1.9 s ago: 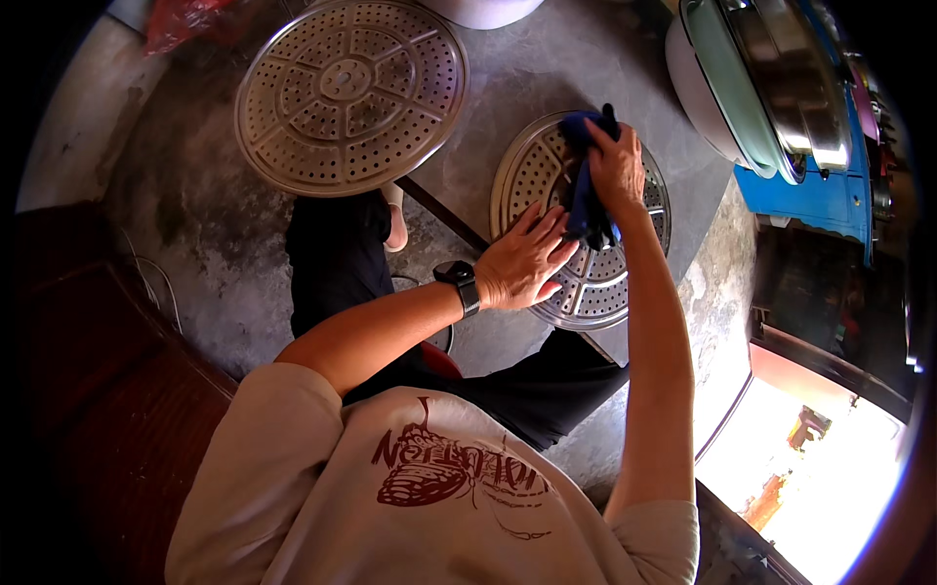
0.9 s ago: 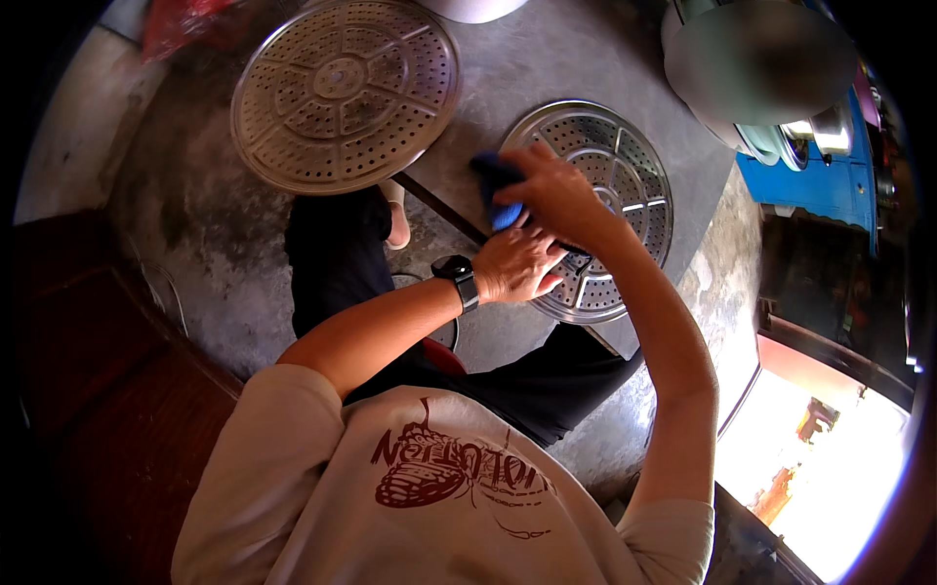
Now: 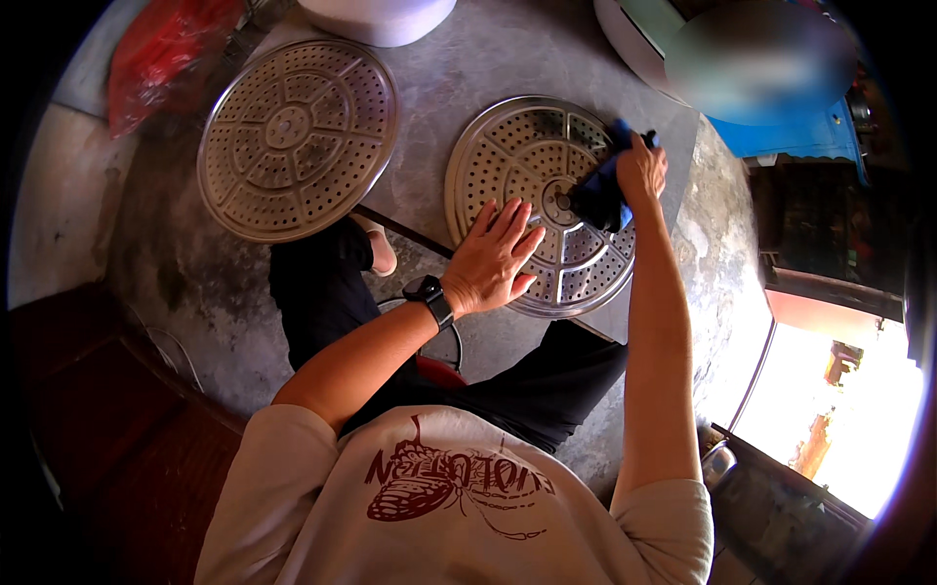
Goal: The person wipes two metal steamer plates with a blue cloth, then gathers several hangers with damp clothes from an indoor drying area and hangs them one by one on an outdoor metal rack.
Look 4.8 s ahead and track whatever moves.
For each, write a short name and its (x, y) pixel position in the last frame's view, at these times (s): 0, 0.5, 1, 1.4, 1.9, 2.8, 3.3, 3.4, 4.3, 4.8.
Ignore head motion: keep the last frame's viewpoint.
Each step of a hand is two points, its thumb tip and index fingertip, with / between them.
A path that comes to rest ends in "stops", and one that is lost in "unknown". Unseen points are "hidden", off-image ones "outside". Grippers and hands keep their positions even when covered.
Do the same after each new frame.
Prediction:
blue cloth with black edging: (605, 187) (574, 211) (602, 263) (600, 314) (589, 302) (601, 258) (604, 269) (604, 249) (577, 290) (663, 321)
round perforated metal steamer plate: (548, 205) (547, 209) (556, 214) (558, 214) (564, 210) (556, 201) (558, 203) (555, 201) (561, 207) (643, 158)
left hand: (530, 277)/(542, 229) (524, 279)/(535, 220) (534, 277)/(543, 211) (476, 285)/(515, 210) (547, 279)/(548, 222) (510, 230)/(513, 183) (504, 229)/(511, 186) (504, 230)/(511, 186) (475, 288)/(526, 256) (541, 191)/(556, 175)
right hand: (629, 151)/(627, 134) (586, 184)/(585, 162) (619, 241)/(626, 219) (617, 295)/(632, 275) (614, 281)/(631, 260) (628, 230)/(638, 217) (611, 246)/(620, 224) (625, 225)/(631, 215) (592, 261)/(602, 242) (698, 309)/(705, 300)

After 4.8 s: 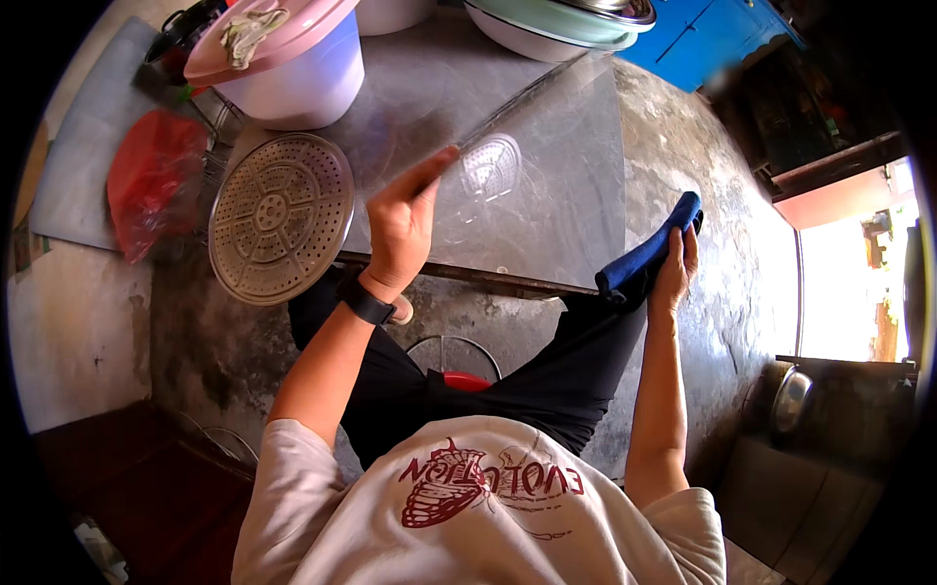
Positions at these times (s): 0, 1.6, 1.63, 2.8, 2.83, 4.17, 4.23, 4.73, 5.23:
blue cloth with black edging: (649, 257) (540, 245) (536, 238) (681, 268) (700, 275) (841, 318) (845, 328) (873, 271) (872, 245)
round perforated metal steamer plate: (505, 114) (480, 180) (482, 181) (622, 166) (622, 166) hidden hidden hidden hidden
left hand: (443, 177)/(449, 161) (456, 224)/(431, 185) (456, 226)/(432, 186) (650, 237)/(623, 241) (680, 250)/(652, 252) (846, 232)/(838, 239) (848, 241)/(841, 248) (876, 265)/(873, 273) (870, 237)/(868, 246)
right hand: (674, 231)/(680, 220) (553, 211)/(559, 196) (549, 211)/(556, 197) (695, 284)/(683, 251) (711, 290)/(700, 256) (848, 311)/(839, 313) (850, 318)/(842, 321) (874, 276)/(870, 275) (878, 251)/(874, 247)

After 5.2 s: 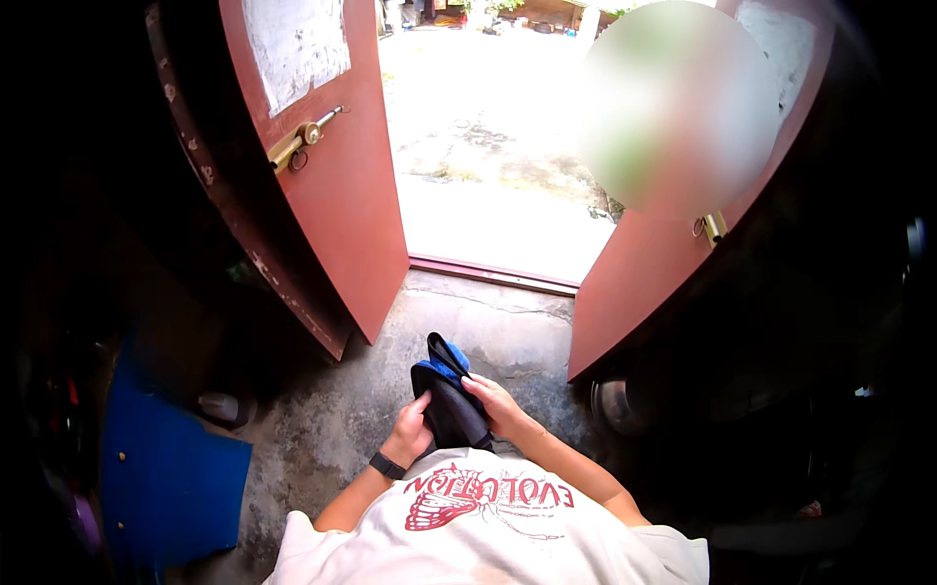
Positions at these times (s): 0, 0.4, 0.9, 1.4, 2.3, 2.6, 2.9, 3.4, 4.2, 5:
blue cloth with black edging: (448, 392) (473, 273) (488, 157) (479, 139) (472, 106) (466, 100) (445, 102) (471, 95) (460, 90) (442, 69)
left hand: (429, 388)/(447, 387) (470, 271)/(479, 276) (463, 168)/(471, 168) (466, 140)/(469, 144) (465, 100)/(465, 105) (456, 94)/(458, 98) (437, 92)/(439, 102) (468, 92)/(468, 95) (458, 88)/(457, 91) (440, 66)/(440, 69)
right hand: (463, 383)/(451, 381) (486, 278)/(479, 273) (512, 149)/(509, 142) (499, 146)/(493, 145) (552, 175)/(553, 182) (543, 149)/(543, 154) (533, 131)/(533, 134) (509, 146)/(509, 150) (485, 111)/(485, 114) (485, 101)/(486, 104)

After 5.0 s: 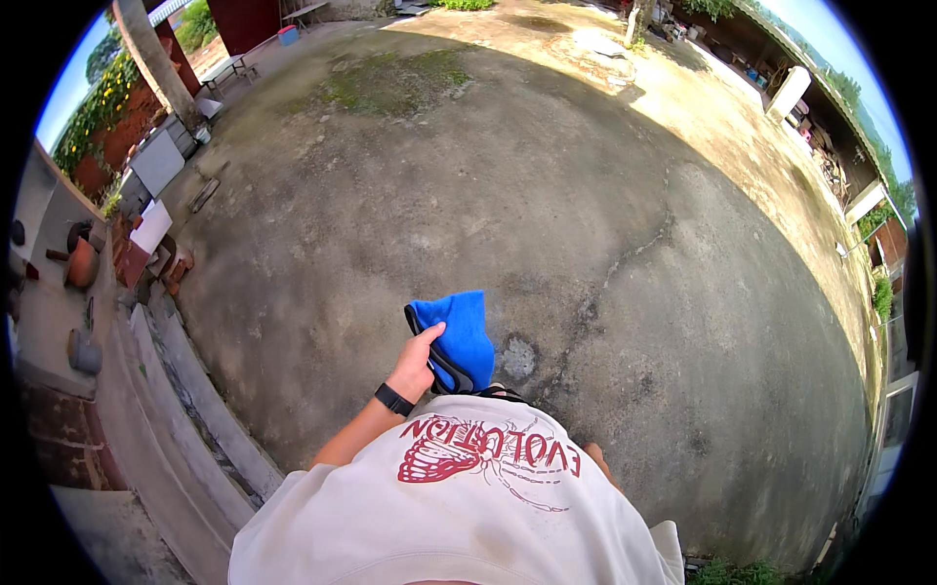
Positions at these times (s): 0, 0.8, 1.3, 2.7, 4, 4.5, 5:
blue cloth with black edging: (455, 339) (533, 109) (531, 54) (542, 6) outside outside outside
left hand: (450, 324)/(456, 323) (515, 97)/(511, 92) (518, 51)/(527, 55) (533, 4)/(534, 3) outside outside outside
right hand: (579, 443)/(578, 444) (552, 110)/(550, 111) (531, 37)/(536, 44) (552, 6)/(552, 6) outside outside outside

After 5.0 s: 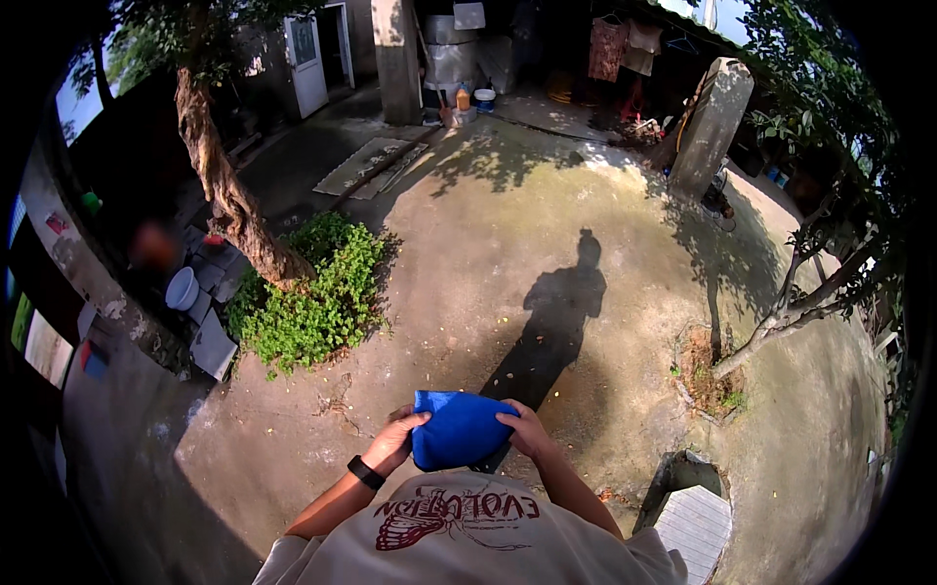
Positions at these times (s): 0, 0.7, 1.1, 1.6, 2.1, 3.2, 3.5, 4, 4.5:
blue cloth with black edging: (461, 429) (468, 210) (497, 164) (503, 122) (519, 109) (505, 73) (502, 64) (502, 57) (521, 52)
left hand: (428, 414)/(433, 408) (463, 198)/(474, 203) (491, 157)/(498, 161) (487, 119)/(494, 120) (506, 102)/(510, 103) (506, 68)/(507, 71) (503, 60)/(504, 62) (502, 55)/(504, 55) (523, 48)/(522, 50)
right hand: (497, 413)/(492, 404) (471, 185)/(476, 190) (498, 146)/(500, 150) (508, 107)/(507, 112) (525, 105)/(525, 107) (506, 70)/(504, 68) (503, 62)/(505, 61) (507, 57)/(508, 56) (526, 54)/(529, 55)

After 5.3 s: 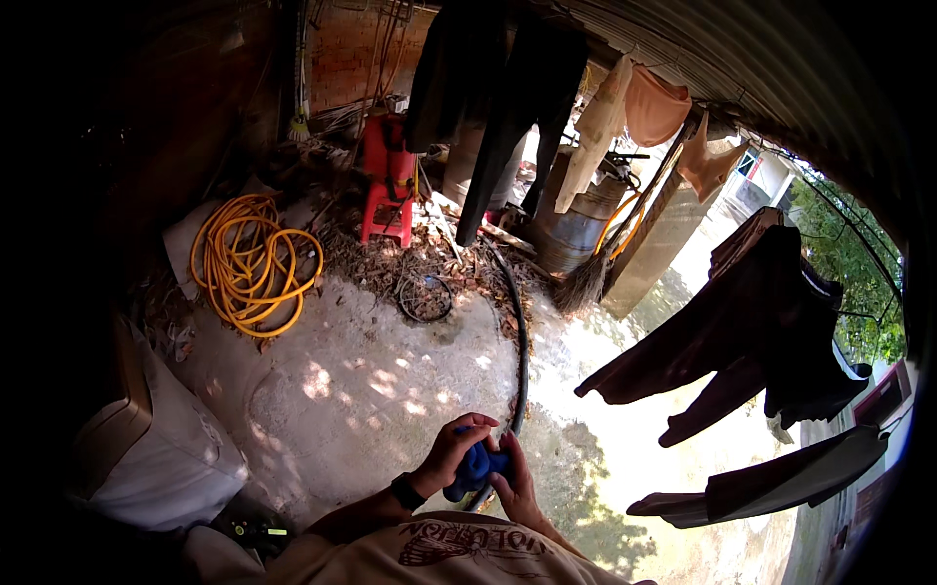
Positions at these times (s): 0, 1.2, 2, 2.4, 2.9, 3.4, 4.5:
blue cloth with black edging: (476, 465) (451, 249) (424, 161) (427, 159) (440, 143) (483, 120) (610, 253)
dark trousers on a hanger: (524, 110) (524, 110) (528, 95) (541, 94) (562, 75) (526, 132) (618, 285)
left hand: (486, 428)/(497, 427) (446, 205)/(452, 220) (430, 145)/(436, 149) (422, 141)/(426, 145) (437, 125)/(443, 131) (497, 95)/(510, 102) (637, 251)/(650, 268)
right hand: (497, 472)/(507, 442) (508, 263)/(502, 255) (553, 26)/(558, 20) (565, 6)/(562, 8) outside (547, 98)/(543, 96) (646, 267)/(637, 274)

